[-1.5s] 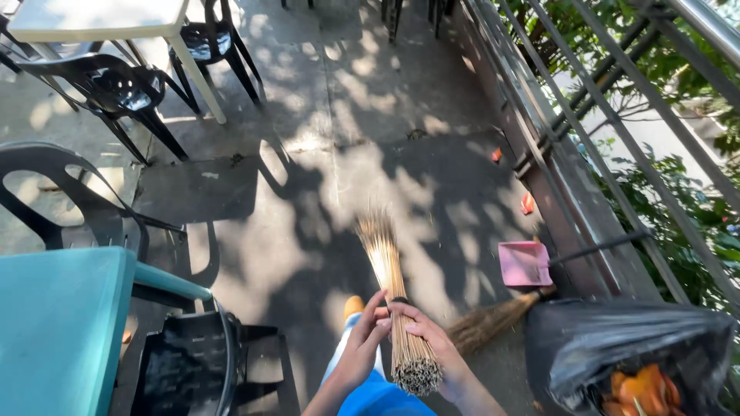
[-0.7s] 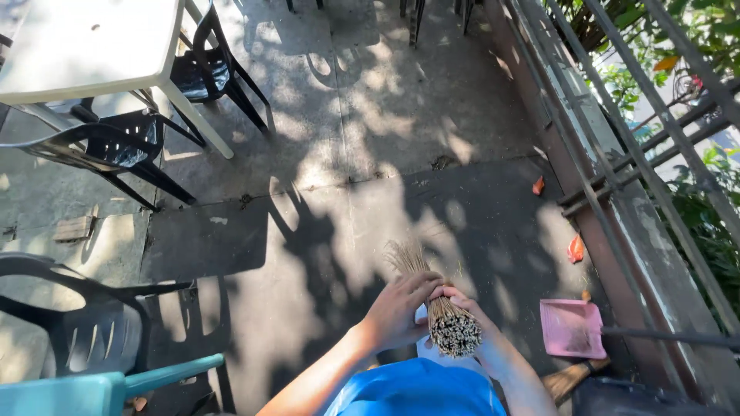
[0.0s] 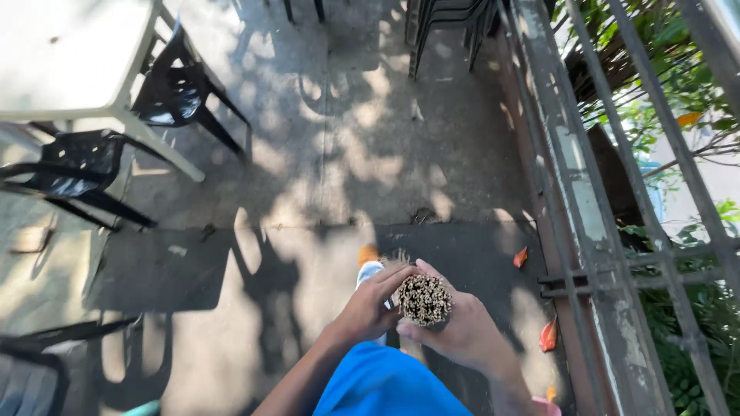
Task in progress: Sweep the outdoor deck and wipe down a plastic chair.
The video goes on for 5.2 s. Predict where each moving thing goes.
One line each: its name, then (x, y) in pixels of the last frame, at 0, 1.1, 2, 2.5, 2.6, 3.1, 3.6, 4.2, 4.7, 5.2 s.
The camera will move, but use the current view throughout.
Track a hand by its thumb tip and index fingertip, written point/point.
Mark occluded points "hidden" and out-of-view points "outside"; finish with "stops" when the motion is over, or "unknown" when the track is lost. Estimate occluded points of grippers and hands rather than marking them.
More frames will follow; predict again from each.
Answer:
stick broom: (419, 291) (484, 82) (534, 27) (515, 36) (516, 34) (523, 40) (525, 37) (537, 48) (537, 48) hidden
left hand: (400, 312)/(417, 270) (508, 62)/(523, 46) (545, 1)/outside (554, 12)/(555, 11) (558, 6)/(557, 4) outside (588, 4)/(583, 4) (544, 6)/outside outside/(438, 0) outside
right hand: (405, 335)/(418, 269) (530, 17)/(552, 18) outside (558, 5)/(564, 19) (561, 0)/(566, 16) (551, 15)/(561, 33) outside/(571, 23) (568, 13)/(580, 34) outside outside

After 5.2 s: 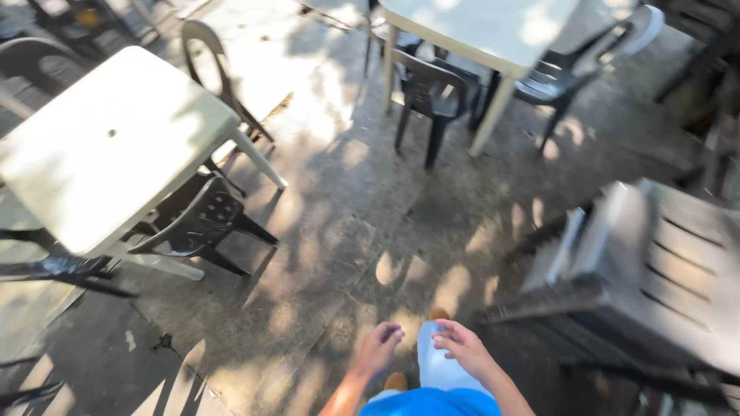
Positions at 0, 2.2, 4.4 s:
left hand: (400, 334)/(401, 331) (260, 82)/(260, 86) unknown
right hand: (440, 340)/(436, 325) (269, 18)/(271, 40) outside

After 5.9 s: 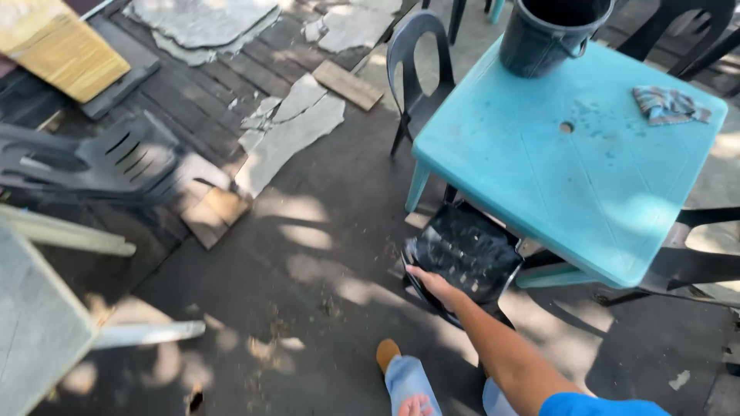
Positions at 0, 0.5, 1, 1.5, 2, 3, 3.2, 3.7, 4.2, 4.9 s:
black plastic chair: (460, 260) (390, 265) (296, 292) (483, 225) (613, 177) (695, 175) (668, 156) (590, 139) (607, 123) (738, 48)
right hand: (405, 270)/(414, 277) (380, 280)/(392, 287) outside/(378, 394) outside outside (526, 272)/(562, 237) (498, 217)/(530, 191) (554, 261)/(602, 260) (530, 258)/(551, 263) (657, 198)/(657, 193)

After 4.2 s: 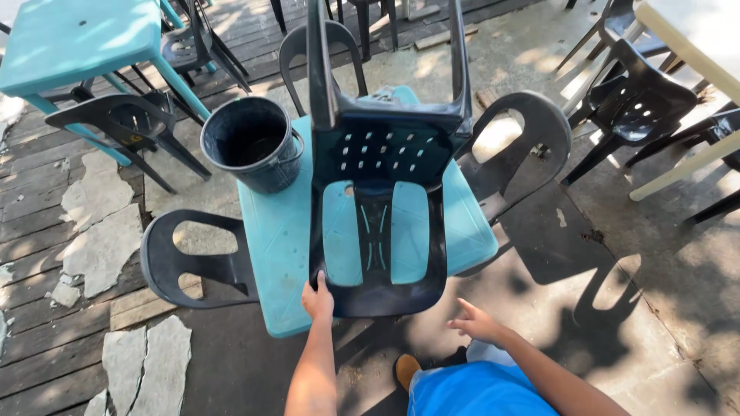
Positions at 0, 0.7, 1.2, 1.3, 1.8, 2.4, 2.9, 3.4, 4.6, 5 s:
black plastic chair: (379, 179) (402, 127) (393, 92) (386, 93) (388, 100) (389, 130) (368, 152) (375, 149) (349, 175) (358, 171)
blue-grey striped cloth: (379, 97) (379, 97) (375, 113) (374, 113) (458, 152) (451, 114) (442, 125) (435, 52) (372, 131) (336, 130)
left hand: (322, 270)/(321, 281) (399, 148)/(370, 138) (433, 64)/(417, 91) (432, 65)/(416, 91) (440, 70)/(423, 91) (439, 94)/(422, 104) (432, 111)/(409, 120) (443, 107)/(416, 121) (280, 168)/(274, 162) (312, 153)/(307, 144)
right hand: (451, 324)/(461, 300) (458, 195)/(452, 189) (383, 130)/(382, 125) (380, 130)/(379, 131) (461, 131)/(448, 139) (467, 123)/(454, 107) (436, 126)/(451, 125) (435, 61)/(444, 46) (340, 154)/(327, 120) (319, 137)/(336, 120)

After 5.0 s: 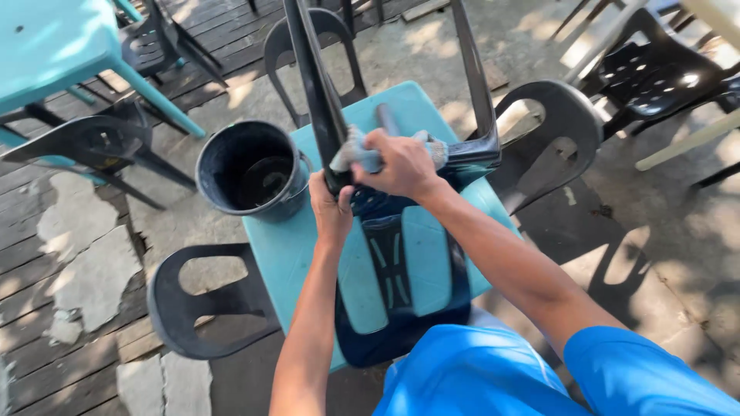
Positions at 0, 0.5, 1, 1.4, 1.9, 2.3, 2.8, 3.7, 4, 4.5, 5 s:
black plastic chair: (399, 196) (448, 161) (441, 141) (438, 148) (437, 175) (408, 192) (409, 205) (408, 210) (430, 207) (436, 201) (422, 214)
blue-grey striped cloth: (370, 153) (504, 107) (517, 123) (497, 7) (518, 160) (425, 142) (391, 157) (483, 203) (483, 179) (549, 57) (501, 181)
left hand: (353, 189)/(338, 173) (490, 128)/(460, 103) (520, 139)/(487, 116) (521, 137)/(487, 125) (419, 149)/(380, 146) (364, 249)/(349, 281) (370, 256)/(352, 284) (421, 234)/(352, 184) (444, 237)/(386, 190) (444, 231)/(383, 188) (443, 234)/(377, 220)
right hand: (356, 168)/(375, 146) (515, 106)/(511, 101) (502, 136)/(503, 115) (497, 22)/(495, 31) (521, 176)/(510, 160) (405, 158)/(389, 142) (362, 169)/(384, 162) (484, 212)/(494, 218) (475, 205)/(491, 182) (557, 65)/(560, 56) (497, 187)/(492, 185)

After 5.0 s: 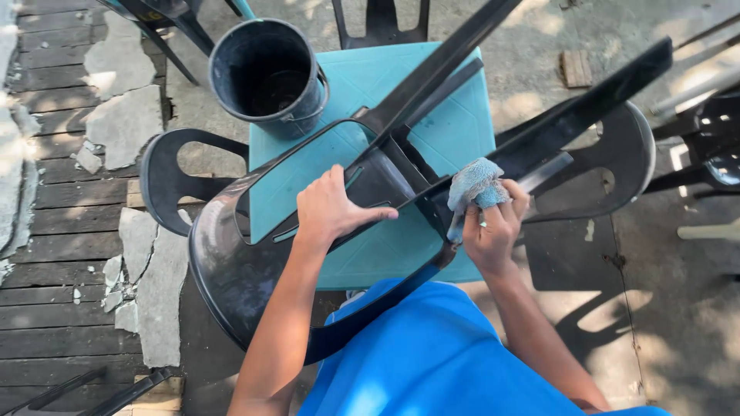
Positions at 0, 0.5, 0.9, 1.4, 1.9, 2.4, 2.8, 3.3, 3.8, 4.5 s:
black plastic chair: (387, 191) (361, 195) (365, 193) (363, 188) (375, 184) (381, 189) (372, 190) (392, 201) (413, 199) (438, 195)
blue-grey striped cloth: (475, 191) (371, 177) (399, 193) (430, 216) (412, 146) (418, 185) (567, 100) (425, 247) (389, 141) (453, 119)
left hand: (395, 219)/(345, 178) (379, 227)/(329, 191) (379, 237)/(329, 197) (380, 253)/(356, 245) (395, 250)/(367, 246) (364, 210)/(321, 200) (344, 224)/(324, 215) (389, 235)/(374, 224) (425, 245)/(406, 239) (456, 272)/(443, 260)
right hand: (469, 195)/(464, 191) (384, 178)/(386, 165) (390, 204)/(418, 198) (439, 217)/(438, 204) (412, 163)/(427, 141) (422, 194)/(427, 180) (568, 109)/(584, 99) (437, 235)/(434, 224) (416, 138)/(410, 111) (429, 152)/(434, 147)

